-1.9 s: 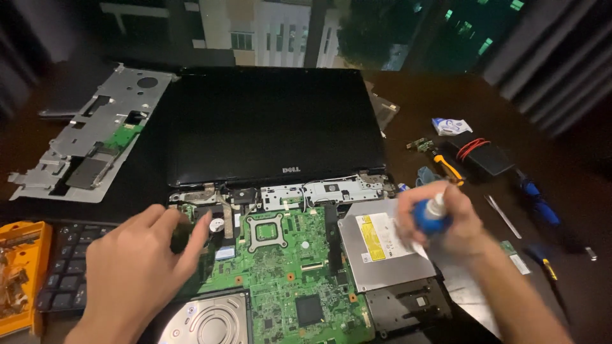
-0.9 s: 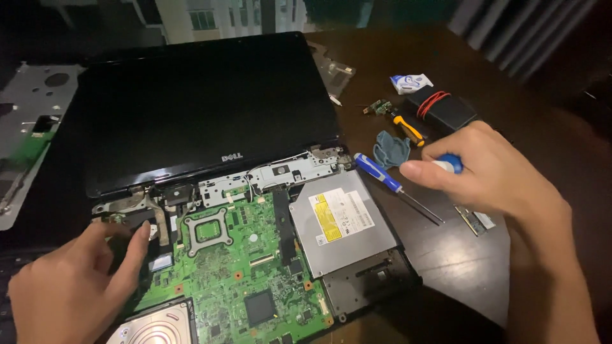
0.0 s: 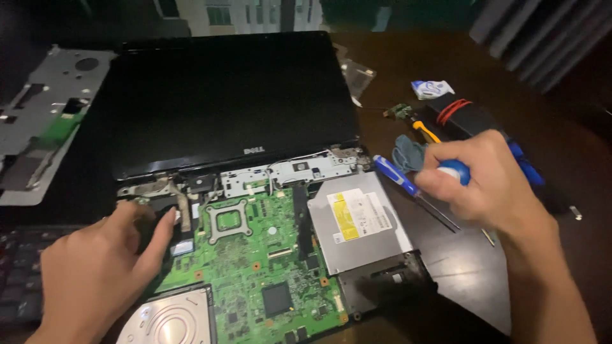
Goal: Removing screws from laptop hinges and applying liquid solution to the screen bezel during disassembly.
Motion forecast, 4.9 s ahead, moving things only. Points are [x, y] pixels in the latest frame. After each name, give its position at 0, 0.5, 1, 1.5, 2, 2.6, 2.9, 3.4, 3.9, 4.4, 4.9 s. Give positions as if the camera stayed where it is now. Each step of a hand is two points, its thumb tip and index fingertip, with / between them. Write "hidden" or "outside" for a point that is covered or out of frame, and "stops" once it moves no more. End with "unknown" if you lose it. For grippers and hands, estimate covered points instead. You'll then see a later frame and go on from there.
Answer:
blue spray bottle with white nozzle: [453, 174] [407, 203] [414, 189] [406, 196] [343, 269] [341, 261] [321, 291] [295, 312] [268, 288] [286, 217] [253, 176]
left hand: [170, 222]/[144, 226] [174, 223]/[147, 227] [175, 223]/[145, 228] [163, 214]/[144, 228] [3, 207]/[138, 174] outside/[137, 174] outside/[142, 176] outside/[147, 181] outside/[143, 182] outside/[113, 174] outside/[97, 169]
right hand: [424, 173]/[440, 195] [390, 172]/[412, 210] [384, 164]/[411, 204] [377, 195]/[387, 222] [308, 274]/[349, 288] [311, 265]/[345, 283] [282, 304]/[322, 312] [230, 340]/[298, 337] [209, 298]/[287, 314] [218, 219]/[297, 266] [206, 167]/[274, 212]

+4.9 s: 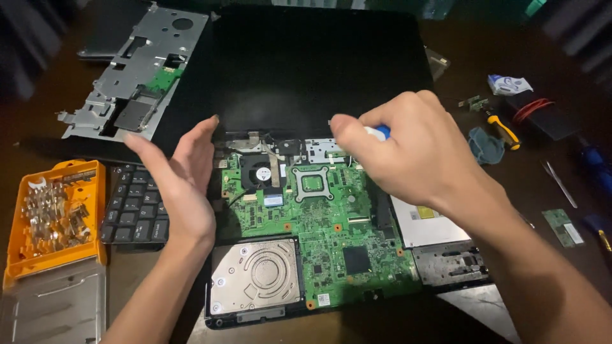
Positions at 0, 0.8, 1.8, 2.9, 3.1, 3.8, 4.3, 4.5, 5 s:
blue spray bottle with white nozzle: [380, 134] [345, 105] hidden hidden hidden hidden [483, 164] [471, 173] [417, 128]
left hand: [133, 149]/[219, 116] [139, 143]/[224, 116] [149, 142]/[220, 116] [165, 140]/[225, 118] [166, 139]/[225, 120] [169, 138]/[225, 120] [167, 134]/[226, 118] stops
right hand: [333, 121]/[395, 169] [295, 88]/[361, 134] [367, 95]/[414, 141] [464, 115]/[511, 170] [467, 127]/[499, 170] [476, 98]/[508, 161] [445, 128]/[456, 142] [464, 121]/[446, 168] [381, 108]/[426, 145]

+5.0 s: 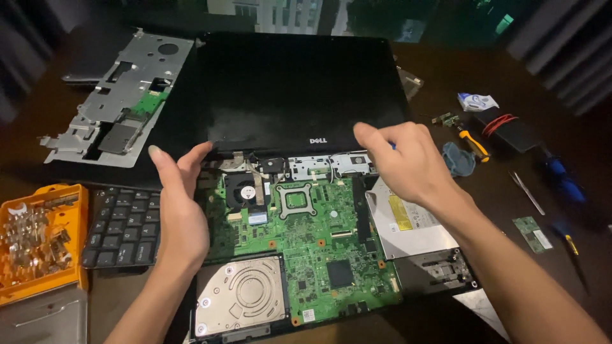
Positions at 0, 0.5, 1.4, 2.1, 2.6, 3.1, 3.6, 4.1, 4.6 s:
blue spray bottle with white nozzle: [392, 146] [322, 140] hidden hidden hidden hidden hidden [496, 48] [478, 31]
left hand: [154, 157]/[215, 141] [152, 156]/[216, 142] [152, 158]/[212, 141] [155, 155]/[212, 142] [154, 153]/[211, 141] [161, 152]/[212, 144] [167, 151]/[210, 142] stops
right hand: [359, 128]/[401, 162] [283, 127]/[336, 155] [375, 55]/[415, 104] [439, 5]/[465, 78] outside/[383, 11] outside outside/[466, 11] outside/[481, 3] outside/[450, 24]

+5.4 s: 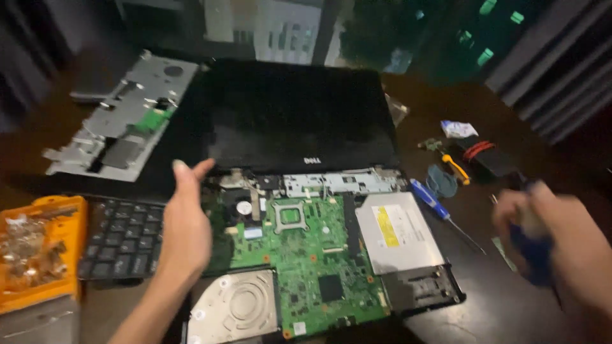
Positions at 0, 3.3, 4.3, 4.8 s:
blue spray bottle with white nozzle: [533, 247] [522, 324] outside outside
left hand: [178, 169]/[217, 163] [212, 173]/[217, 172] [185, 181]/[215, 164] [188, 179]/[216, 165]
right hand: [535, 184]/[507, 243] [514, 295]/[509, 304] [472, 329]/outside outside

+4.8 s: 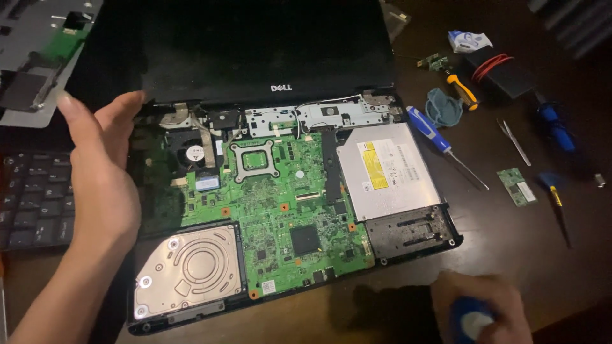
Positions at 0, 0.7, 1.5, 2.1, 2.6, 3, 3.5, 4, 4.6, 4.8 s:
blue spray bottle with white nozzle: [471, 320] [484, 304] [512, 245] [512, 169] [544, 153] [587, 155] outside outside [597, 170] [562, 188]
left hand: [64, 107]/[145, 93] [58, 107]/[144, 93] [52, 105]/[143, 92] [47, 105]/[144, 91] [44, 104]/[140, 92] [47, 103]/[141, 91] [45, 103]/[143, 93] [37, 101]/[141, 90] stops
right hand: [493, 327]/[452, 337] [520, 282]/[451, 317] [599, 226]/[481, 253] [524, 126]/[490, 178] [545, 94]/[530, 163] outside/[563, 163] outside/[604, 163] outside/[590, 204] outside/[555, 196] [591, 173]/[535, 215]

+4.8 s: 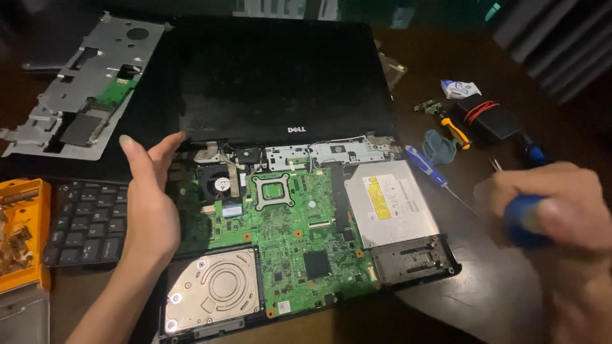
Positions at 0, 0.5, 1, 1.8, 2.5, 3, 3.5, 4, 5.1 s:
blue spray bottle with white nozzle: [527, 220] [564, 228] [571, 221] [538, 304] [556, 278] [576, 265] [530, 276] [531, 281] [556, 282]
left hand: [126, 145]/[188, 134] [123, 148]/[188, 134] [107, 158]/[188, 133] [110, 154]/[185, 131] [112, 154]/[186, 132] [119, 153]/[187, 132] [131, 152]/[186, 133] [141, 154]/[183, 134] [162, 150]/[177, 120]
right hand: [539, 209]/[513, 242] [602, 212]/[539, 241] [542, 201]/[559, 211] [557, 315]/[519, 320] [568, 268]/[532, 285] [589, 260]/[550, 277] [524, 249]/[525, 261] [480, 282]/[495, 271] [527, 287]/[511, 267]

